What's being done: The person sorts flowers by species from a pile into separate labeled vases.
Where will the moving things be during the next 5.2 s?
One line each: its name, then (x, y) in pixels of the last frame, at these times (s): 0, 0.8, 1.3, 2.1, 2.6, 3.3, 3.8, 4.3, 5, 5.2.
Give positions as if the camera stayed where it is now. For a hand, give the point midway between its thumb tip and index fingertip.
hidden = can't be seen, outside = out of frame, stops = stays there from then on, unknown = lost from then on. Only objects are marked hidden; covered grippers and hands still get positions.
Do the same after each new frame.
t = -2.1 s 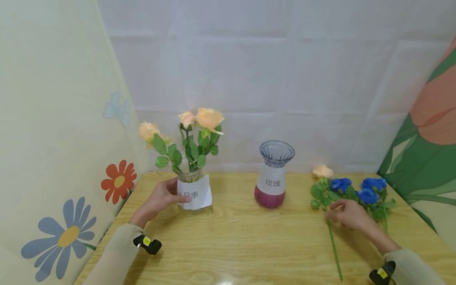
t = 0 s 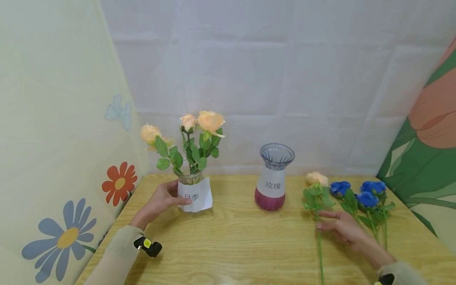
peach rose with stem: (316, 211) (320, 205) (319, 201) (308, 192) (292, 185) (269, 179) (251, 174) (232, 168) (231, 130) (232, 114)
right hand: (309, 219) (310, 217) (308, 213) (294, 204) (278, 199) (254, 195) (236, 190) (217, 182) (213, 145) (212, 130)

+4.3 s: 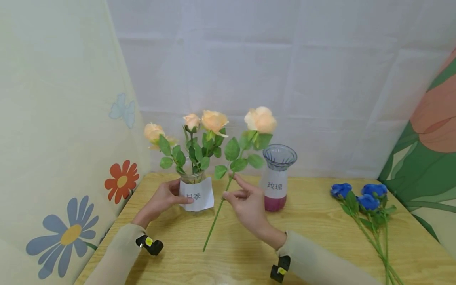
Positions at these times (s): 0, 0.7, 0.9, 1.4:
peach rose with stem: (235, 168) (235, 130) (236, 114) (231, 101)
right hand: (220, 182) (216, 144) (216, 130) (213, 117)

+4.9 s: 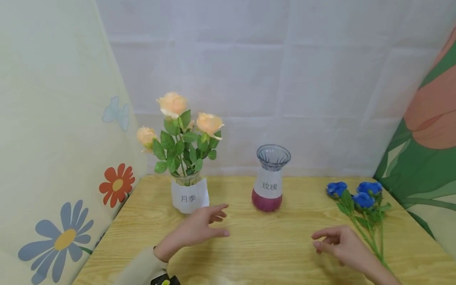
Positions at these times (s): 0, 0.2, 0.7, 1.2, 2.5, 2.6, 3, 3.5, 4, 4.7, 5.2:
blue rose with stem: (380, 215) (380, 215) (380, 215) (380, 215) (380, 215) (380, 215) (381, 215) (380, 214) (378, 209) (365, 202) (352, 197)
left hand: (222, 218) (234, 208) (250, 184) (258, 179) (258, 181) stops
right hand: (305, 241) (313, 240) (335, 237) (357, 231) (374, 231) (375, 231) (375, 231) (375, 228) (372, 223) (352, 213) (343, 211)

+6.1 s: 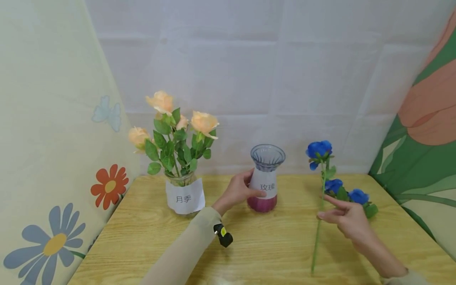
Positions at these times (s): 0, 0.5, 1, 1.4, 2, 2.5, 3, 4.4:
blue rose with stem: (323, 189) (310, 182) (301, 173) (303, 145) (315, 96) (289, 111) (261, 147) (260, 149)
right hand: (313, 203) (299, 197) (288, 188) (287, 159) (292, 111) (272, 127) (262, 148) (332, 219)

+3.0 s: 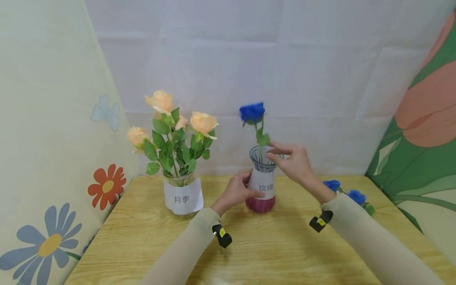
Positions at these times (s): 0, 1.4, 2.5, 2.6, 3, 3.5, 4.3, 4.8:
blue rose with stem: (337, 190) (337, 190) (337, 190) (337, 190) (348, 216) (343, 212) (336, 207) (330, 201)
right hand: (261, 148) (330, 219) (347, 228) (347, 228) (344, 229) unknown

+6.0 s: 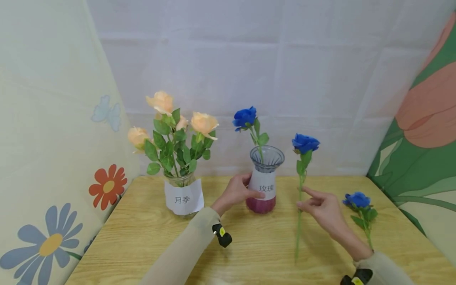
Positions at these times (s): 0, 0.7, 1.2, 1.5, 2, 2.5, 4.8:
blue rose with stem: (301, 184) (293, 161) (297, 126) (305, 106) (288, 117) (264, 155) (264, 155)
right hand: (292, 194) (282, 170) (283, 134) (289, 113) (276, 124) (270, 146) unknown

